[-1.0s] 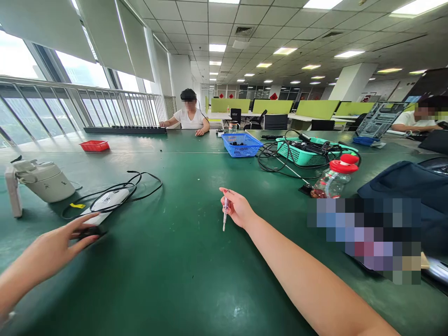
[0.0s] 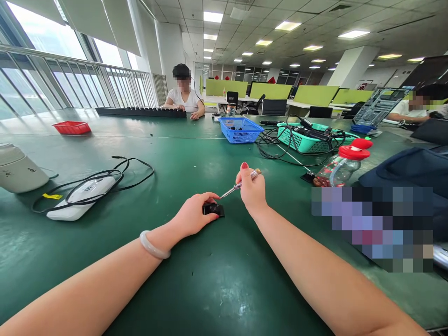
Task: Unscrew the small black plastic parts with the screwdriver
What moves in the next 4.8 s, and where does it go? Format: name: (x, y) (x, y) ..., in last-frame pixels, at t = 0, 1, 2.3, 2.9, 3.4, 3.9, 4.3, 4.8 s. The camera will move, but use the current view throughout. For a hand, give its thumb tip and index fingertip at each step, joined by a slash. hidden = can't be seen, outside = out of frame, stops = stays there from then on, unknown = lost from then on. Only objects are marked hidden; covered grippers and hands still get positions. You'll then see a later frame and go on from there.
slim silver screwdriver: (238, 186) (234, 186) (233, 189) (236, 188) (235, 188) (234, 190) (231, 199) (229, 198)
right hand: (244, 163)/(239, 187) (238, 163)/(236, 185) (237, 169)/(238, 184) (235, 167)/(236, 188) (237, 169)/(239, 183) (236, 174)/(237, 184) (229, 170)/(235, 189) (228, 174)/(231, 198)

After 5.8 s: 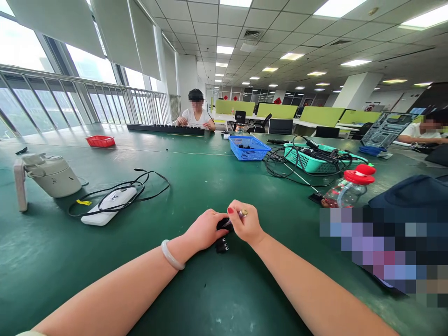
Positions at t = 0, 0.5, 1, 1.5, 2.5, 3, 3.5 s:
slim silver screwdriver: (236, 217) (235, 209) (239, 209) (240, 204) (254, 205) (250, 206) (250, 209)
left hand: (227, 230)/(228, 223) (228, 229)/(227, 226) (227, 231)/(228, 224) (229, 228)/(232, 218) (211, 220)/(212, 217) (237, 242)/(232, 215) (227, 227)/(224, 217)
right hand: (228, 207)/(235, 219) (223, 202)/(234, 216) (230, 201)/(239, 215) (231, 195)/(238, 210) (266, 185)/(261, 201) (259, 185)/(257, 200) (255, 186)/(254, 202)

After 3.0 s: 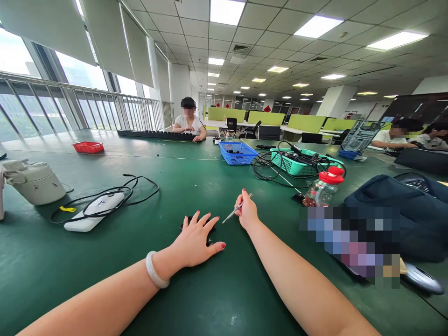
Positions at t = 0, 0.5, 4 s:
black plastic housing: (209, 231) (209, 225) (70, 245)
left hand: (222, 243)/(219, 218) (214, 230)/(212, 220) (69, 225)/(71, 228)

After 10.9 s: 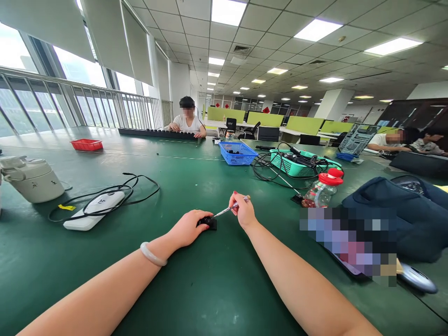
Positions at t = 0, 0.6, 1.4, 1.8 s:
right hand: (234, 190)/(231, 206) (232, 190)/(230, 206) (230, 192)/(231, 204) (234, 190)/(238, 198)

